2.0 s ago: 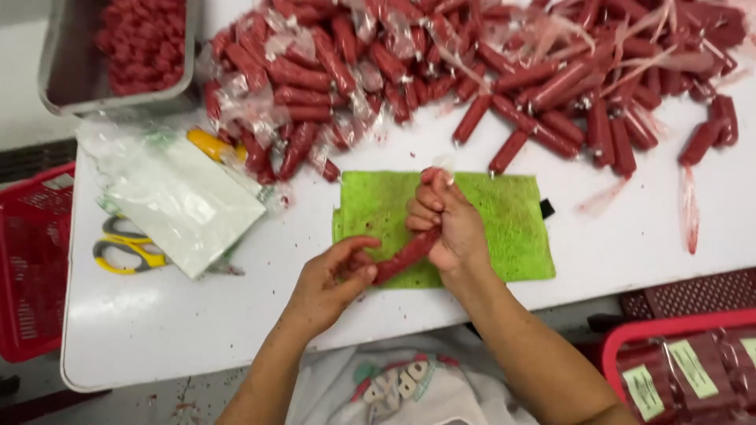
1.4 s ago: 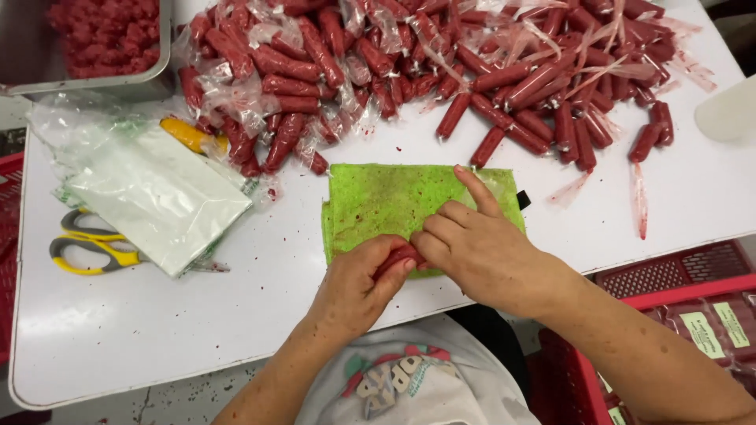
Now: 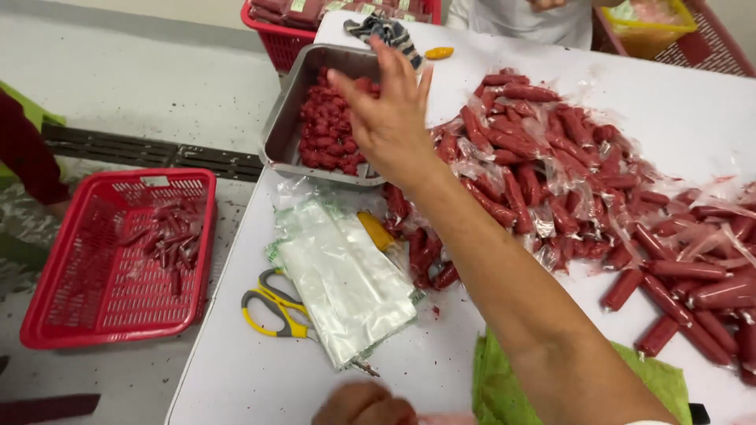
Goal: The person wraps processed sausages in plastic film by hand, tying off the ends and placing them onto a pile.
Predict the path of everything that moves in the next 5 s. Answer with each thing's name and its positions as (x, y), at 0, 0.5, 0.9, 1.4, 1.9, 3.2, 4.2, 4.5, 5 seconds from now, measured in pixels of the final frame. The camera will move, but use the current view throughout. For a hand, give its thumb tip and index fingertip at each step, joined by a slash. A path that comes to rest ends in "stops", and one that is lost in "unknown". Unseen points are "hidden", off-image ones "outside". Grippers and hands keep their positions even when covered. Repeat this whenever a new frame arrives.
red sausage in plastic film: (384, 413) (545, 406) outside outside outside hidden hidden hidden hidden
red sausage in plastic film: hidden hidden hidden hidden hidden (591, 371) outside outside outside
left hand: (417, 399)/(412, 399) (559, 405)/(555, 417) outside outside outside (577, 383)/(574, 368) outside outside outside
right hand: (374, 134)/(341, 94) (566, 420)/(530, 418) outside outside outside (670, 371)/(625, 326) outside outside outside

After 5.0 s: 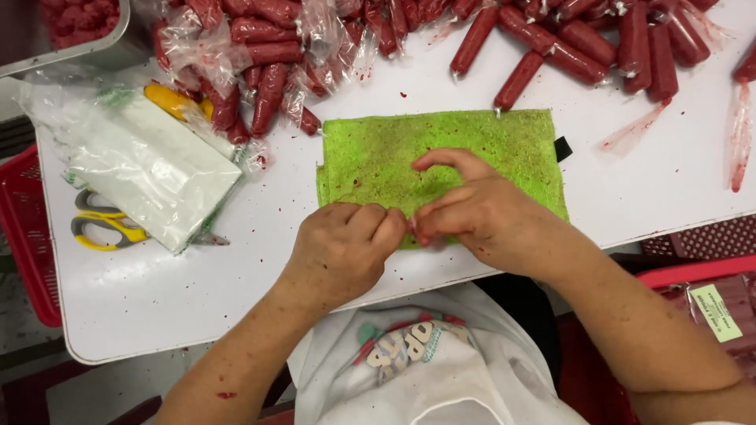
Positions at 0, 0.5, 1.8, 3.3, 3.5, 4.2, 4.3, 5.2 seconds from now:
red sausage in plastic film: (413, 230) (415, 186) hidden hidden hidden hidden hidden hidden
red sausage in plastic film: hidden hidden (370, 209) (159, 286) (216, 280) (297, 282) (343, 292) (421, 228)
left hand: (394, 223)/(395, 218) (447, 235)/(410, 214) (351, 235)/(348, 185) (222, 272)/(243, 251) (231, 257)/(241, 252) (236, 241)/(323, 218) (302, 267)/(362, 252) (424, 226)/(417, 216)
right hand: (422, 224)/(417, 238) (423, 196)/(431, 186) (408, 125)/(381, 144) (113, 104)/(114, 120) outside (417, 242)/(397, 258) (411, 255)/(397, 263) (426, 228)/(423, 241)

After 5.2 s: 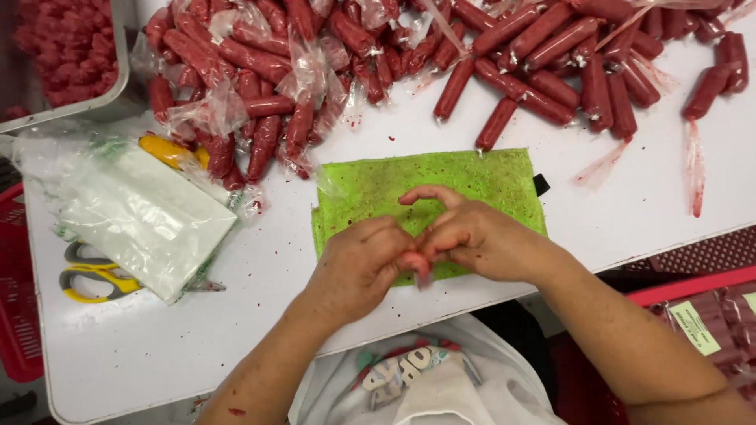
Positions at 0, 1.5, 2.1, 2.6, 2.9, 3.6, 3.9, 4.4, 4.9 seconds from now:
red sausage in plastic film: hidden (396, 179) (407, 245) (422, 251) (429, 329) (403, 216) (425, 246) (460, 229) hidden
left hand: (419, 260)/(411, 251) (369, 116)/(384, 111) (338, 279)/(329, 171) (412, 303)/(413, 323) (410, 361)/(409, 364) (409, 238)/(408, 247) (428, 260)/(416, 232) (446, 225)/(450, 215) (260, 122)/(264, 93)
right hand: (421, 261)/(418, 274) (379, 135)/(362, 141) (429, 235)/(419, 236) (414, 303)/(402, 297) (454, 354)/(442, 360) (425, 233)/(420, 243) (431, 240)/(425, 253) (441, 226)/(465, 208) (541, 71)/(549, 20)

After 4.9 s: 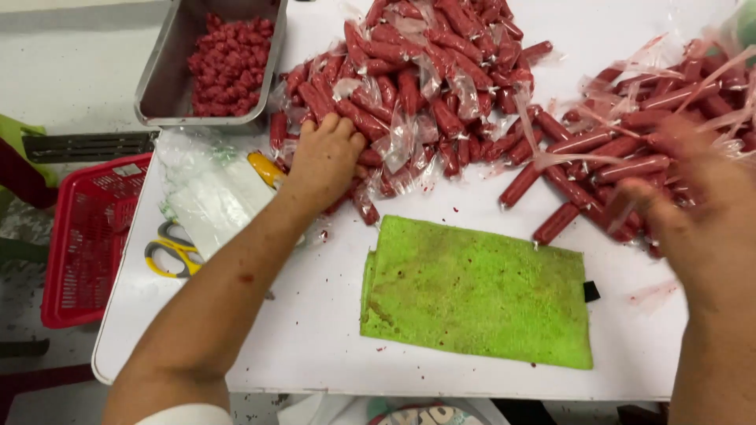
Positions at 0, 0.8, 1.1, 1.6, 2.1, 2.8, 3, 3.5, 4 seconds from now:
red sausage in plastic film: (360, 156) (462, 308) (420, 384) (442, 407) (456, 300) (446, 303) (466, 299) (682, 173) (673, 303)
red sausage in plastic film: (346, 187) (346, 187) (346, 187) (346, 187) (346, 187) (346, 187) (346, 187) (326, 184) (461, 299)
left hand: (355, 168)/(366, 148) (483, 295)/(495, 299) (439, 398)/(448, 394) outside (449, 327)/(447, 347) (447, 296)/(431, 269) (466, 290)/(477, 285) (359, 202)/(337, 191) (395, 331)/(417, 305)
right hand: (617, 194)/(631, 156) (467, 315)/(452, 314) (487, 372)/(482, 376) outside (483, 334)/(471, 335) (442, 299)/(458, 286) (457, 287)/(467, 276) (633, 201)/(648, 191) (488, 268)/(495, 240)

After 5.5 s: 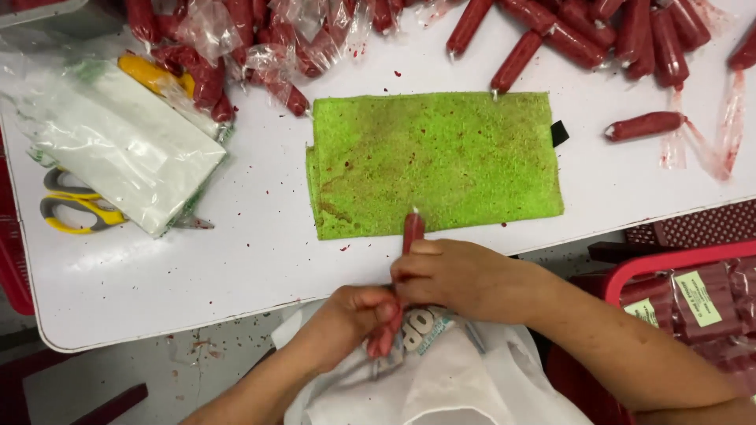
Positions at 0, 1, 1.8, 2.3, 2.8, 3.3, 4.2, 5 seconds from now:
red sausage in plastic film: (412, 240) (393, 187) (417, 182) (441, 236) hidden hidden hidden hidden
red sausage in plastic film: hidden hidden hidden hidden (256, 35) (401, 221) (425, 252) (420, 223)
left hand: (393, 309)/(393, 328) (387, 205)/(395, 199) (412, 196)/(392, 163) (390, 170)/(392, 177) (263, 53)/(258, 47) (393, 186)/(387, 143) (383, 303)/(386, 301) (429, 237)/(405, 208)
right hand: (413, 301)/(400, 297) (426, 194)/(415, 209) (406, 187)/(436, 153) (429, 205)/(418, 225) (513, 96)/(481, 91) (383, 184)/(371, 187) (424, 298)/(417, 304) (425, 225)/(416, 236)

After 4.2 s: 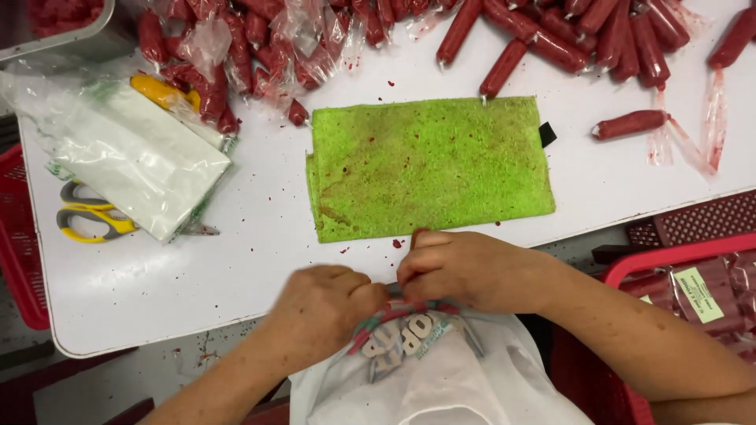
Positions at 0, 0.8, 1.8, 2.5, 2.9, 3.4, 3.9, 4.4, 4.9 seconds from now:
red sausage in plastic film: (418, 250) (411, 221) (414, 213) hidden hidden hidden hidden hidden hidden
red sausage in plastic film: hidden hidden hidden (323, 119) (383, 114) (391, 241) (414, 276) (389, 227) (433, 204)
red sausage in plastic film: hidden hidden hidden (314, 108) (352, 124) stops
left hand: (379, 301)/(382, 299) (419, 233)/(397, 208) (359, 149)/(368, 154) (296, 64)/(282, 79) (299, 104)/(282, 16) (393, 243)/(407, 230) (392, 336)/(403, 342) (430, 223)/(430, 243) (426, 199)/(419, 187)
right hand: (417, 293)/(411, 300) (416, 223)/(408, 234) (400, 179)/(392, 195) (323, 91)/(302, 50) (386, 91)/(368, 93) (426, 224)/(420, 226) (428, 323)/(420, 326) (429, 209)/(432, 205) (438, 201)/(434, 216)

